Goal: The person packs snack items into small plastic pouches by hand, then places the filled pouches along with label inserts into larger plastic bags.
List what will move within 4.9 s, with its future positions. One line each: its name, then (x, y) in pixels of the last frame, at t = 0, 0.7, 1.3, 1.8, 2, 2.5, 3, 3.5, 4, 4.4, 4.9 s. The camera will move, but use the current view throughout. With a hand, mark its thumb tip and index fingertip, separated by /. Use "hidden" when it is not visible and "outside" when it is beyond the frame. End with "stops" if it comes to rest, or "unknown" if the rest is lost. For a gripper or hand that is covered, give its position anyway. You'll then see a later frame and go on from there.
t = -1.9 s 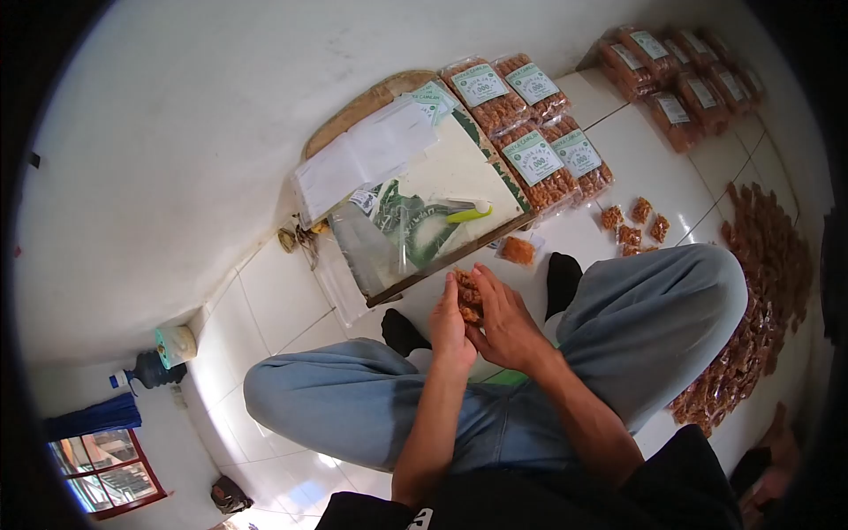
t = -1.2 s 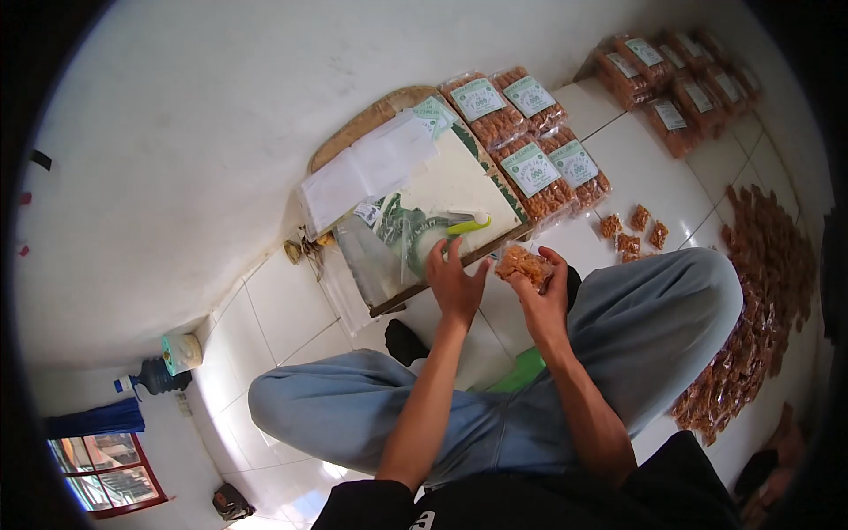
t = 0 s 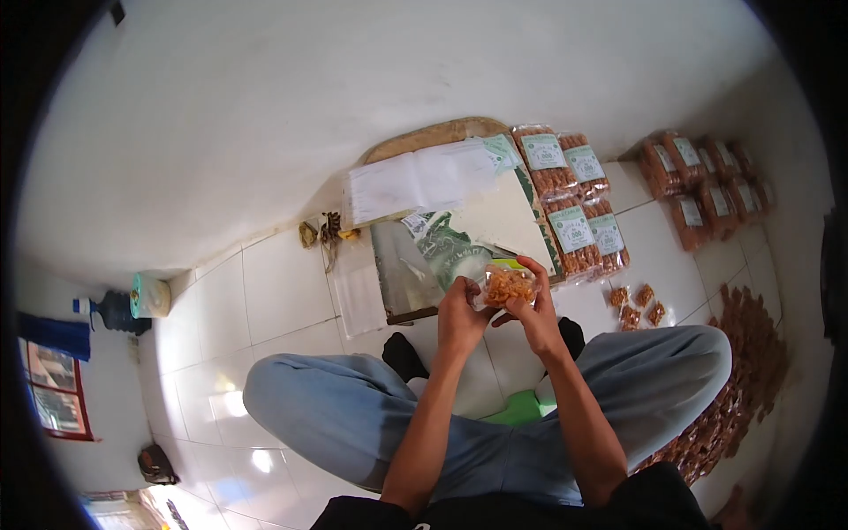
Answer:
clear plastic bag: (457, 254) (433, 262) (426, 256) (448, 263) (451, 263) (449, 262) (454, 260) (463, 253) (452, 249) (442, 260) (440, 275)
bunch of small snack pouches: (509, 286) (531, 272) (547, 283) (510, 287) (504, 284) (497, 296) (500, 281) (489, 280) (486, 281) (478, 278) (462, 287)
left hand: (493, 300)/(474, 293) (465, 280)/(468, 281) (467, 275)/(467, 271) (481, 287)/(476, 283) (480, 286)/(474, 286) (475, 282)/(471, 284) (487, 293)/(482, 288) (491, 309)/(487, 303) (496, 281)/(482, 261) (476, 295)/(473, 286) (484, 318)/(481, 308)
right hand: (508, 298)/(520, 258) (529, 282)/(544, 247) (558, 294)/(563, 260) (522, 292)/(524, 265) (509, 295)/(517, 270) (493, 311)/(510, 277) (494, 286)/(500, 278) (502, 274)/(484, 279) (481, 290)/(494, 262) (468, 310)/(481, 272) (476, 296)/(464, 286)

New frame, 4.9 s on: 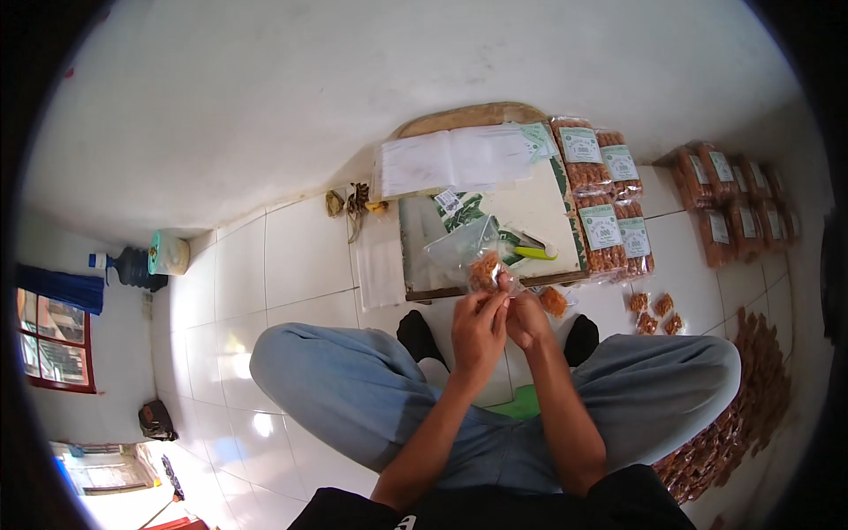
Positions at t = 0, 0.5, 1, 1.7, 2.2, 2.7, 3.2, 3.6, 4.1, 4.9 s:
clear plastic bag: (466, 254) (477, 258) (475, 254) (479, 284) (483, 267) (485, 267) (499, 259) (511, 269) (508, 282) (482, 293)
bunch of small snack pouches: (486, 270) (489, 264) (479, 269) (470, 278) (476, 261) (479, 259) (495, 246) (494, 237) (481, 248) (445, 272)
left hand: (504, 304)/(503, 294) (505, 321)/(503, 313) (505, 298)/(495, 280) (514, 316)/(508, 311) (518, 322)/(511, 313) (502, 295)/(489, 279) (501, 316)/(500, 314) (529, 339)/(528, 335) (482, 302)/(477, 311) (435, 254)/(427, 256)
right hand: (499, 281)/(488, 269) (506, 274)/(493, 253) (482, 295)/(494, 259) (480, 298)/(479, 270) (495, 265)/(482, 253) (497, 264)/(476, 257) (509, 249)/(492, 234) (508, 238)/(492, 223) (479, 261)/(489, 225) (458, 289)/(463, 253)

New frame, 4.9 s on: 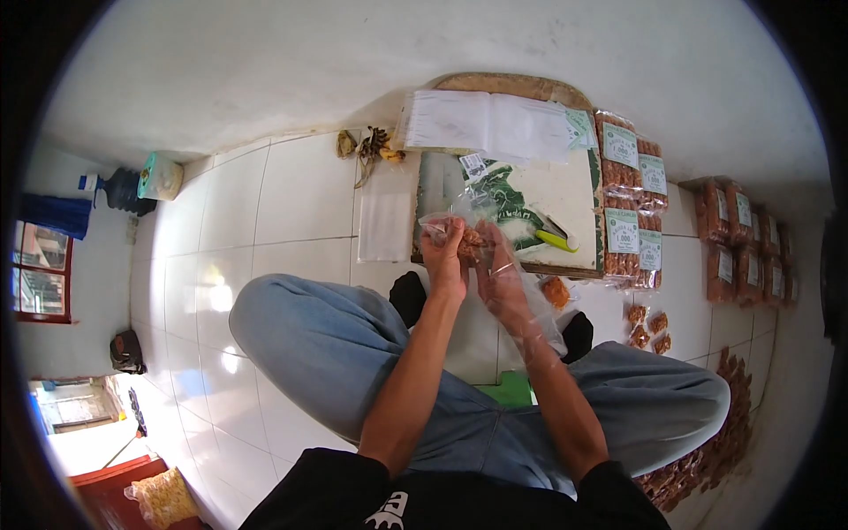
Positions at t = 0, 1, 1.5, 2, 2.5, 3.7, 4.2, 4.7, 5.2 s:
clear plastic bag: (498, 272) (504, 271) (509, 266) (511, 257) (511, 256) (514, 267) (523, 272) (526, 277) (525, 279)
bunch of small snack pouches: (464, 241) (458, 236) (467, 229) (474, 219) (474, 224) (481, 237) (485, 237) (478, 244) (475, 248)
left hand: (458, 220)/(446, 220) (463, 224)/(462, 221) (476, 219)/(474, 215) (468, 225)/(453, 188) (455, 233)/(483, 200) (464, 235)/(485, 202) (475, 229)/(488, 206) (462, 237)/(483, 212) (462, 249)/(491, 210)
right hand: (473, 261)/(487, 225) (477, 260)/(477, 226) (480, 250)/(482, 210) (478, 239)/(488, 203) (492, 240)/(489, 208) (489, 239)/(487, 224) (500, 236)/(487, 226) (492, 255)/(490, 232) (492, 262)/(477, 239)

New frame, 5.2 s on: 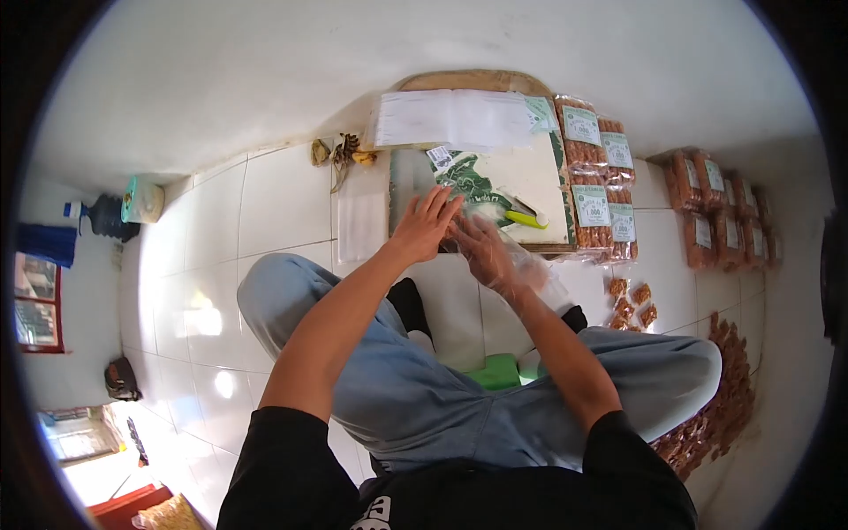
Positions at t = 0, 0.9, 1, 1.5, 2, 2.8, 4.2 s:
bunch of small snack pouches: hidden (607, 339) (607, 339) (613, 345) (619, 349) (616, 333) (612, 321)
right hand: (466, 245)/(449, 224) (620, 322)/(623, 310) (606, 342)/(613, 333) (599, 330)/(605, 315) (620, 337)/(615, 343) (595, 333)/(620, 328) (597, 321)/(614, 314)

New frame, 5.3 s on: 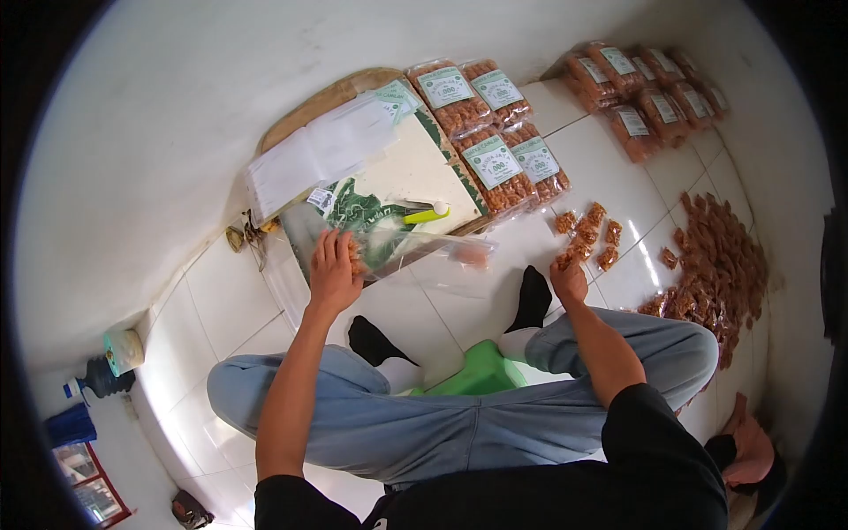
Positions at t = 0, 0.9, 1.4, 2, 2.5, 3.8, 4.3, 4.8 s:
clear plastic bag: (411, 257) (407, 258) (407, 261) (399, 263) (407, 263) (402, 248) (394, 242) (389, 246)
bunch of small snack pouches: (352, 256) (350, 257) (350, 257) (348, 258) (349, 257) (346, 246) (346, 239) (341, 236)
bunch of small snack pouches: (570, 258) (522, 285) (438, 293) (379, 255) (383, 244) (374, 234) (367, 228) (360, 231)
left hand: (355, 274)/(347, 233) (351, 271)/(347, 233) (344, 272)/(348, 237) (342, 273)/(345, 235) (346, 266)/(344, 229) (347, 268)/(348, 224) (330, 225)/(314, 224) (335, 225)/(313, 217)
right hand: (552, 263)/(571, 253) (524, 296)/(524, 282) (438, 283)/(430, 285) (383, 239)/(365, 241) (391, 243)/(387, 234) (388, 231)/(390, 226) (379, 230)/(380, 226) (364, 231)/(367, 233)

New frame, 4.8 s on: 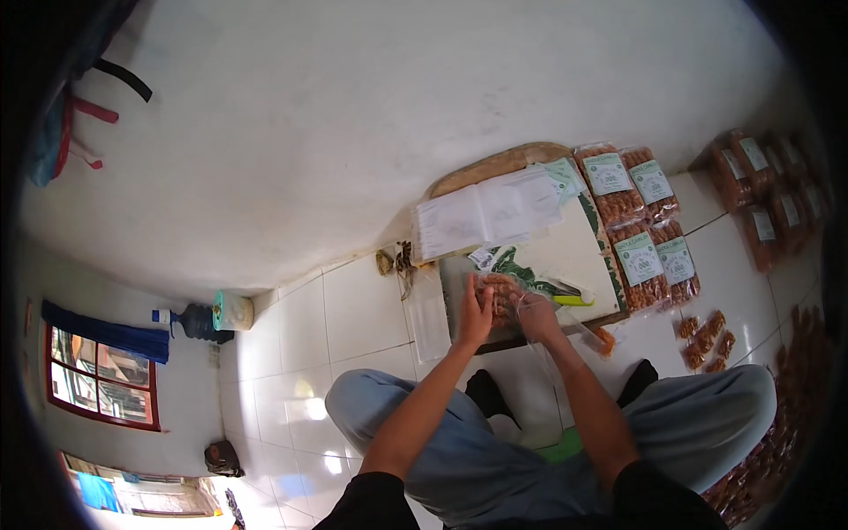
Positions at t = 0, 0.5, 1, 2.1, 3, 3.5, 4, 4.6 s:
left hand: (491, 288)/(471, 273) (502, 332)/(495, 267) (477, 328)/(502, 267) (486, 332)/(500, 268) (480, 326)/(499, 269) (480, 327)/(492, 267) (473, 302)/(454, 303) (479, 301)/(455, 299)
right hand: (514, 298)/(515, 300) (511, 304)/(507, 286) (511, 317)/(507, 316) (518, 306)/(517, 291) (515, 293)/(514, 295) (503, 301)/(502, 295) (500, 314)/(501, 309) (505, 317)/(505, 301)

